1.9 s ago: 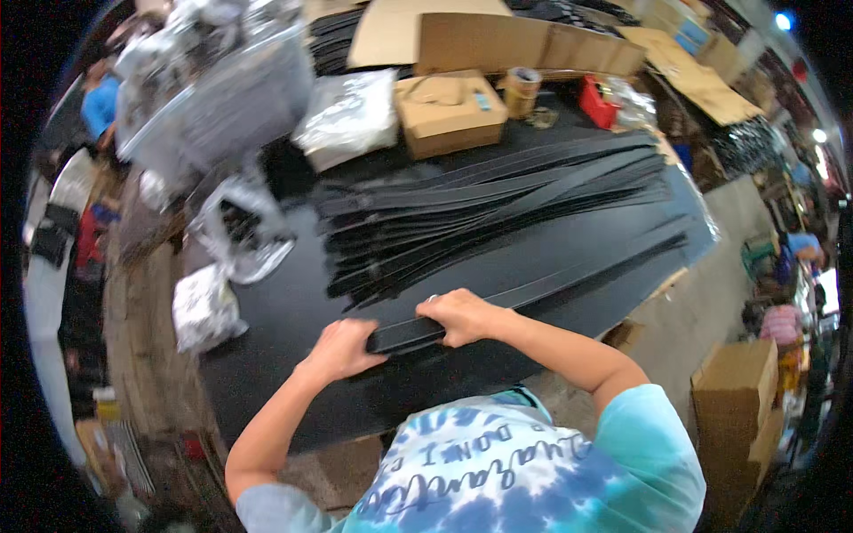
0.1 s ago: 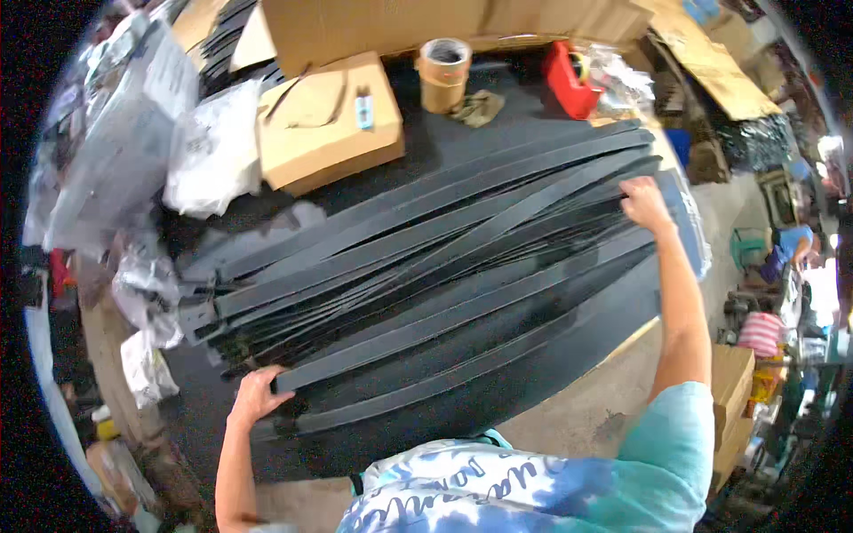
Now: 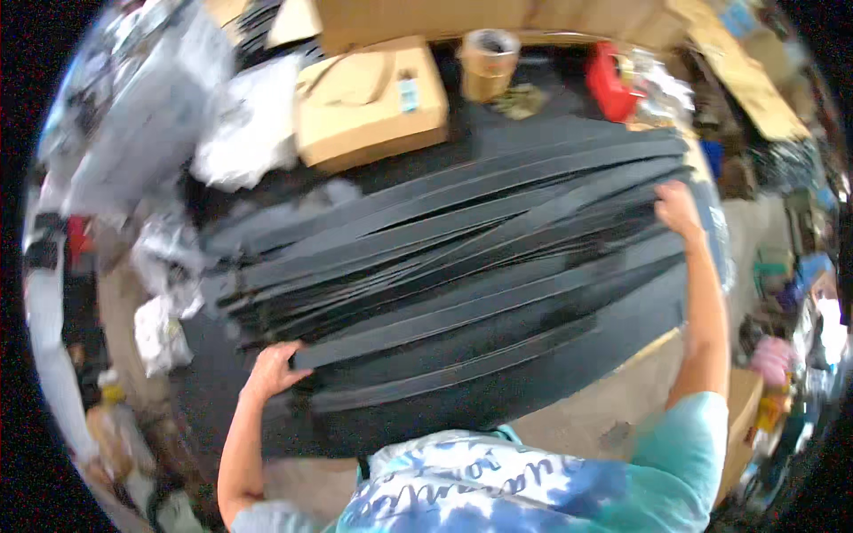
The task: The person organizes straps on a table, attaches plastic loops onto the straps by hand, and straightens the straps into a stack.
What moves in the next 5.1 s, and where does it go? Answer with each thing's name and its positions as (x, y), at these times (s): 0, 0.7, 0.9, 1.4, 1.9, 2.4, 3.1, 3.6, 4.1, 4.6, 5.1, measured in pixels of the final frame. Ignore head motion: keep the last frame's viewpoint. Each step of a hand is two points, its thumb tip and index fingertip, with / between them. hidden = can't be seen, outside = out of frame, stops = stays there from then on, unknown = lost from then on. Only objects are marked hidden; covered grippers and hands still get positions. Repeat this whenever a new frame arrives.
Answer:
stack of long black straps: (496, 304) (403, 372) (355, 394) (386, 359) (389, 338) (395, 352) (398, 367) (359, 405) stops
bunch of small black plastic loops: hidden hidden hidden hidden hidden (213, 271) (159, 377) stops
clear plastic bag of black loops: (168, 260) (168, 260) (168, 260) (168, 260) (183, 237) (167, 254) stops
left hand: (310, 371)/(304, 348) (324, 364)/(315, 347) (314, 366)/(303, 347) (210, 268)/(191, 257) (201, 233)/(191, 227) (215, 276)/(205, 264) unknown
right hand: (663, 204)/(660, 189) (349, 359)/(328, 335) (340, 351)/(326, 335) (355, 345)/(344, 325) (362, 355)/(353, 332) (362, 347)/(352, 323) (352, 343)/(342, 319) (334, 360)/(314, 328) unknown

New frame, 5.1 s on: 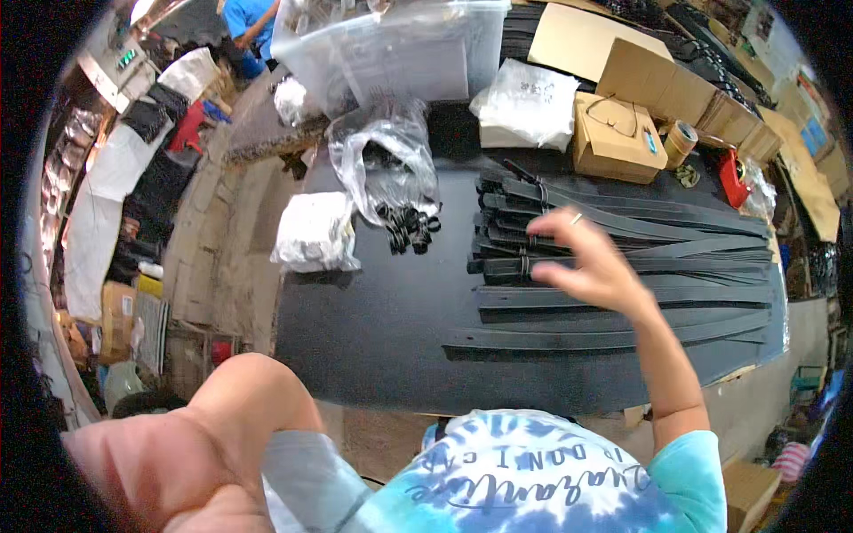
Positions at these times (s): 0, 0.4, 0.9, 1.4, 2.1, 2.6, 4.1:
stack of long black straps: (640, 296) (634, 298) (641, 301) (635, 303) (652, 290) (666, 290) (664, 288)
left hand: (151, 512)/(76, 423) (151, 456)/(84, 245) (449, 225)/(442, 205) (446, 275)/(439, 261) (439, 269)/(442, 261) (487, 279)/(497, 277) (426, 254)/(414, 246)
right hand: (542, 274)/(540, 231) (538, 311)/(536, 284) (550, 314)/(543, 292) (547, 315)/(546, 294) (564, 303)/(565, 278) (575, 292)/(579, 267) (573, 293)/(576, 268)

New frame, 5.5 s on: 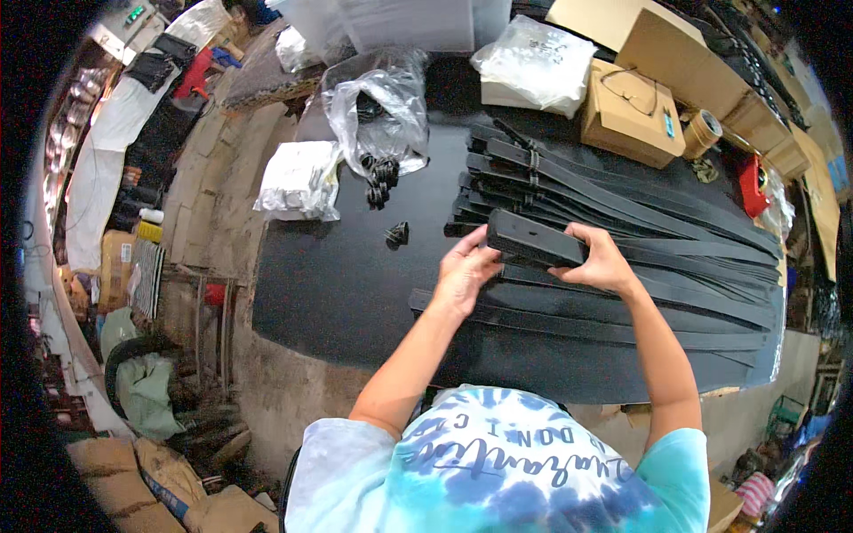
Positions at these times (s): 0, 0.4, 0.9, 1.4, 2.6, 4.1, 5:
left hand: (494, 249)/(489, 228) (402, 222)/(396, 212) (419, 234)/(416, 221) (404, 235)/(393, 229) (406, 243)/(398, 242) (480, 241)/(467, 211) (398, 231)/(405, 213)
right hand: (557, 272)/(565, 252) (550, 273)/(564, 249) (547, 275)/(559, 253) (546, 275)/(559, 252) (545, 274)/(559, 250) (556, 266)/(567, 248) (531, 271)/(543, 250)

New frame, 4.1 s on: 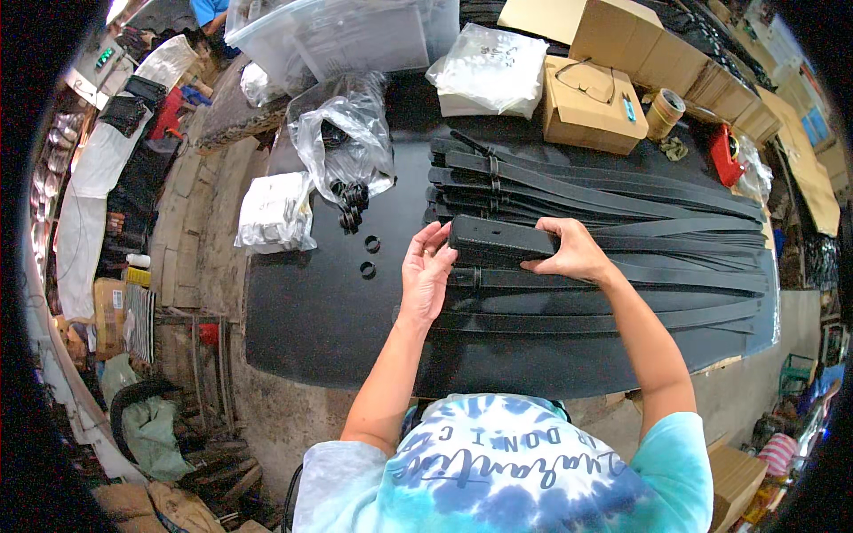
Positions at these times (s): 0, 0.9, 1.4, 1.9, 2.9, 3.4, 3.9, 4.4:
stack of long black straps: (640, 273) (617, 270) (633, 262) (632, 262) (638, 264) (631, 264) stops
small black plastic loop: (372, 244) (376, 249) (424, 243) hidden hidden hidden hidden hidden
small black plastic loop: (368, 270) (368, 270) (368, 270) (368, 270) (401, 246) (437, 242) hidden hidden
left hand: (451, 252)/(436, 224) (375, 253)/(379, 234) (411, 246)/(426, 237) (456, 247)/(452, 231) (386, 251)/(392, 232) (434, 236)/(447, 228) (470, 236)/(468, 231) (371, 218)/(354, 212)
right hand: (529, 267)/(539, 247) (506, 274)/(515, 252) (521, 251)/(531, 233) stops

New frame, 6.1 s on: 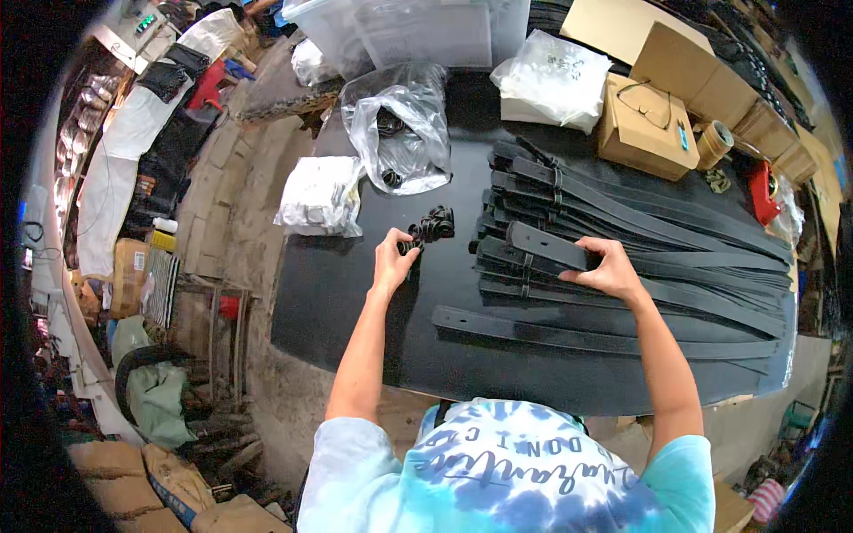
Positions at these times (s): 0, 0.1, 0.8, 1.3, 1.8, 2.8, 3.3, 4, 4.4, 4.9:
small black plastic loop: hidden hidden hidden (411, 271) (393, 270) (391, 262) (434, 245) (499, 227) hidden hidden
left hand: (416, 252)/(408, 238) (416, 250)/(405, 241) (419, 255)/(410, 237) (403, 267)/(404, 259) (391, 268)/(391, 264) (388, 250)/(381, 243) (416, 243)/(431, 231) (494, 231)/(494, 215) (530, 248)/(520, 229) (451, 249)/(439, 237)
right hand: (564, 279)/(572, 257) (563, 279)/(571, 258) (565, 279)/(574, 258) (565, 280)/(572, 260) (564, 280)/(571, 259) (564, 280)/(573, 258) (578, 269)/(582, 248) (582, 258)/(592, 238) (572, 266)/(584, 247) (579, 254)/(591, 232)

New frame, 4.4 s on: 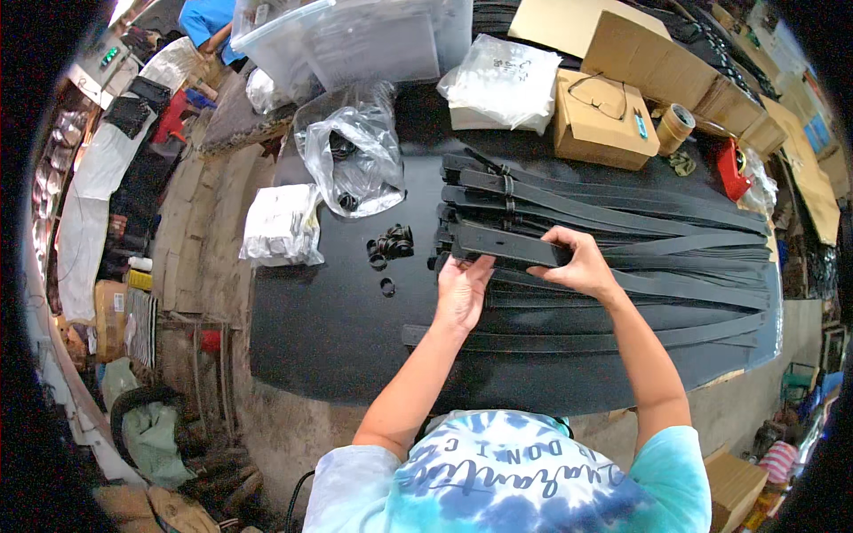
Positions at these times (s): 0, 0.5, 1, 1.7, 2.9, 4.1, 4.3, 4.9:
small black plastic loop: (388, 286) (392, 278) (397, 270) (454, 224) hidden hidden hidden hidden
left hand: (488, 259)/(476, 240) (411, 267)/(398, 256) (392, 267)/(388, 252) (460, 243)/(448, 214) (385, 260)/(380, 244) (486, 239)/(478, 224) (377, 238)/(375, 213) (377, 234)/(376, 227)
right hand: (533, 272)/(543, 251) (538, 259)/(548, 235) (537, 260)/(542, 235) (542, 256)/(546, 233) (540, 260)/(543, 235) (545, 253)/(557, 227) (552, 244)/(563, 218) unknown

